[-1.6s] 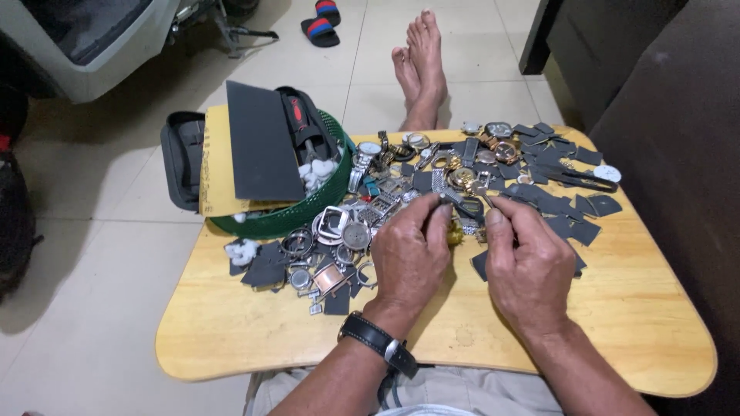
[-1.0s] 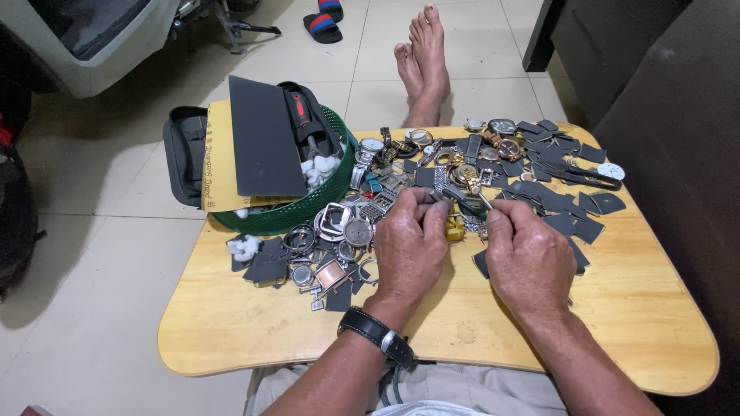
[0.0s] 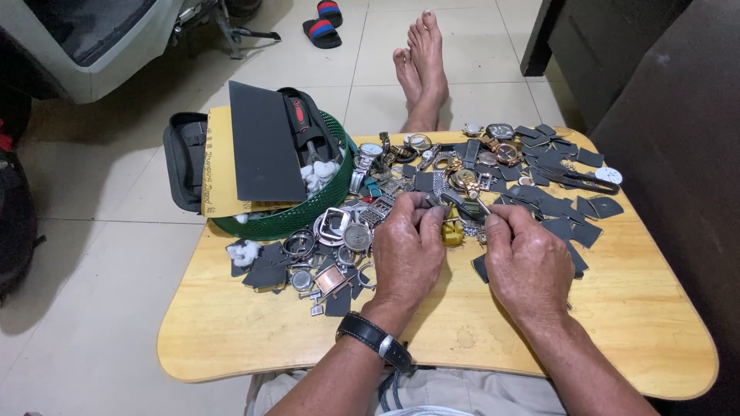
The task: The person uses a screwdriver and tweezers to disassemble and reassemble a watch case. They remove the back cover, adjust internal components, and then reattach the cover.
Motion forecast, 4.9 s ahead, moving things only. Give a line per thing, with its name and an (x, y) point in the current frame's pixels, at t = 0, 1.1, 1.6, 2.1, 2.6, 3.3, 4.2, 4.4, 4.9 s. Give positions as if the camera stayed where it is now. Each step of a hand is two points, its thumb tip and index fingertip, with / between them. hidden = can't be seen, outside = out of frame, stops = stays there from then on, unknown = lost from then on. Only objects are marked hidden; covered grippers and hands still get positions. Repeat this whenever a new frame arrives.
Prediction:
thin metal pin punch: (435, 201) (449, 206) (449, 207) (453, 209) (454, 207) (435, 201) stops
right hand: (495, 221)/(487, 212) (491, 213)/(487, 208) (501, 212)/(494, 209) (481, 220)/(473, 215) (489, 219)/(481, 219) (501, 218)/(486, 223) stops

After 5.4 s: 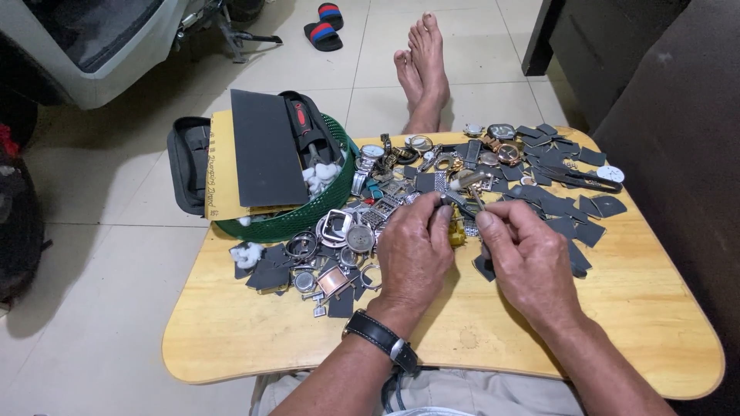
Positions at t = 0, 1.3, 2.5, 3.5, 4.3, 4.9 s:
small watchmaker's hammer: (476, 196) (486, 184) (476, 216) (488, 201) (500, 190) (494, 202)
right hand: (488, 216)/(479, 217) (501, 204)/(494, 199) (491, 233)/(482, 233) (496, 223)/(481, 242) (502, 217)/(503, 228) (499, 220)/(489, 240)

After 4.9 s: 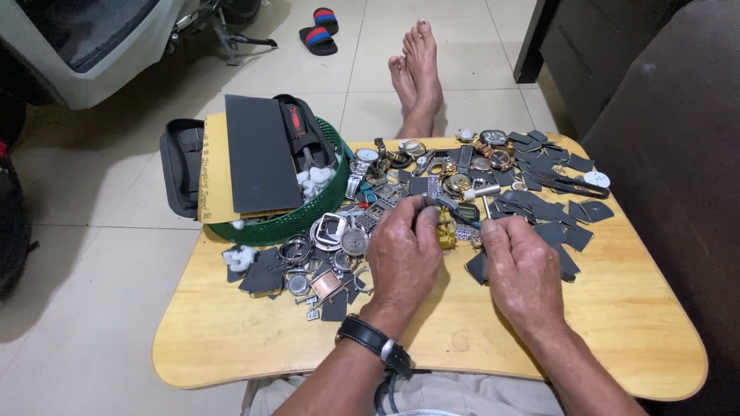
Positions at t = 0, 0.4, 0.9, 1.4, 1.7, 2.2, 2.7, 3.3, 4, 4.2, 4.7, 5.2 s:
small watchmaker's hammer: (486, 206) (479, 207) (479, 208) (477, 208) (459, 214) (462, 215) (483, 203) (469, 210) (463, 216) (468, 206) (497, 197) (493, 203)
thin metal pin punch: (429, 201) (415, 208) (431, 205) (431, 205) (441, 204) (445, 205) (449, 206) (449, 205) (448, 208) (447, 208) (421, 200) (409, 202)
left hand: (428, 213)/(431, 204) (421, 212)/(423, 205) (430, 213)/(438, 211) (429, 212)/(437, 213) (441, 214)/(444, 212) (442, 218)/(445, 204) (446, 221)/(447, 205) (445, 220)/(447, 204) (446, 221)/(447, 205) (444, 220)/(446, 206) (423, 209)/(418, 190) (412, 202)/(409, 188)
right hand: (490, 224)/(480, 243) (485, 226)/(476, 243) (481, 228)/(472, 238) (484, 229)/(473, 241) (466, 241)/(463, 241) (468, 241)/(469, 241) (482, 230)/(480, 238) (477, 236)/(477, 247) (480, 231)/(475, 245) (477, 235)/(476, 257) (513, 210)/(516, 210) (485, 230)/(485, 225)

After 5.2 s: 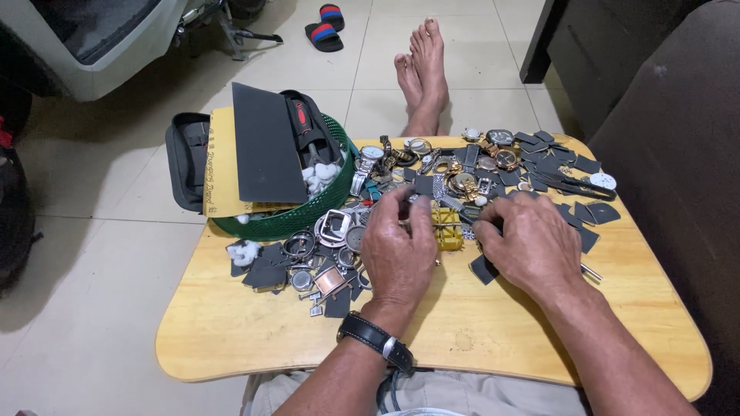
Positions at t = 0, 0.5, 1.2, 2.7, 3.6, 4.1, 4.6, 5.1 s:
small watchmaker's hammer: (497, 202) (548, 243) (498, 197) (552, 246) stops
yellow plastic watch band holder block: (445, 229) (442, 229) (439, 229) (531, 178) (530, 185) (530, 185) (526, 184) (436, 240)
thin metal pin punch: (413, 200) (448, 207) hidden hidden hidden (441, 209) (433, 212) (409, 191)
left hand: (416, 200)/(413, 186) (444, 213)/(450, 203) (411, 232)/(409, 236) (395, 196)/(401, 188) (413, 227)/(411, 218) (439, 221)/(447, 209) (435, 228)/(437, 226) (408, 203)/(410, 186)
right hand: (489, 230)/(489, 224) (451, 225)/(449, 216) (509, 202)/(516, 199) (488, 205)/(485, 203) (464, 238)/(460, 232) (451, 223)/(447, 208) (530, 187)/(546, 173) (448, 262)/(446, 227)

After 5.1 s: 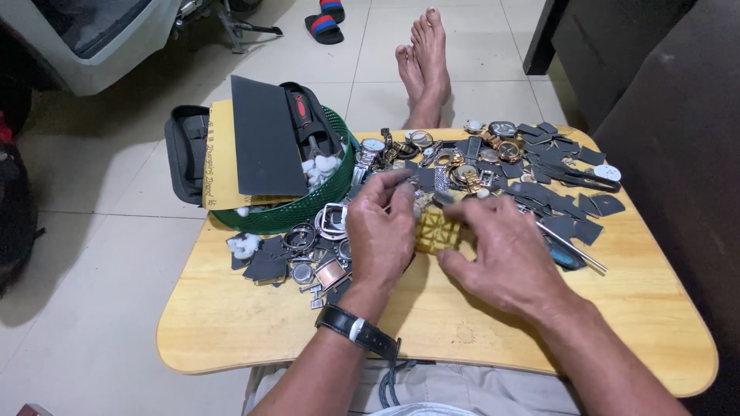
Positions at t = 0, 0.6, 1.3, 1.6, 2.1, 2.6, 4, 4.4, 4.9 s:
small watchmaker's hammer: (543, 229) (501, 198) (469, 218) (466, 219) (477, 215) (466, 221) stops
thin metal pin punch: (410, 181) (438, 216) stops
left hand: (409, 194)/(411, 177) (438, 225)/(440, 226) (434, 225)/(437, 225) (436, 226)/(437, 226) (435, 225)/(438, 226) (436, 226)/(437, 229) (426, 225)/(431, 217) (434, 224)/(435, 226) (432, 225)/(437, 218)
right hand: (450, 254)/(448, 219) (522, 209)/(527, 220) (487, 237)/(489, 238) (484, 241)/(484, 238) (493, 238)/(494, 228) (482, 240)/(481, 236) stops

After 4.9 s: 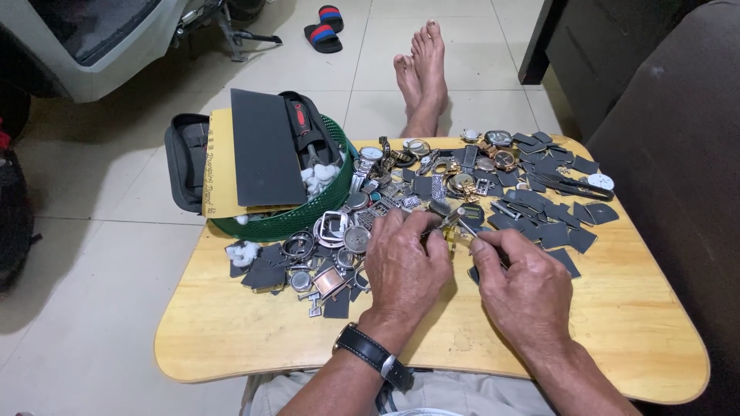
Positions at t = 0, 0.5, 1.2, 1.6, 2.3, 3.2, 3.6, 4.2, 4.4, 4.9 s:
small watchmaker's hammer: (465, 225) (470, 225) (474, 220) (473, 220) (458, 229) (458, 230) (452, 231) (477, 218) (478, 217) (511, 198)
thin metal pin punch: (437, 229) (438, 226) (437, 227) (438, 226) (436, 230) (428, 236) (426, 234) (390, 182) (375, 183) hidden
left hand: (432, 233)/(436, 227) (434, 230)/(436, 228) (433, 233)/(435, 228) (432, 231)/(433, 229) (429, 236)/(427, 234) (412, 244)/(414, 241) (414, 243)/(414, 244) (390, 189)/(391, 187) (371, 195)/(371, 190) (446, 229)/(418, 199)
right hand: (479, 248)/(481, 244) (484, 245)/(483, 240) (486, 242)/(487, 234) (482, 242)/(483, 236) (470, 250)/(470, 241) (469, 250)/(467, 241) (466, 250)/(462, 248) (484, 238)/(487, 232) (484, 237)/(487, 231) (527, 219)/(529, 217)

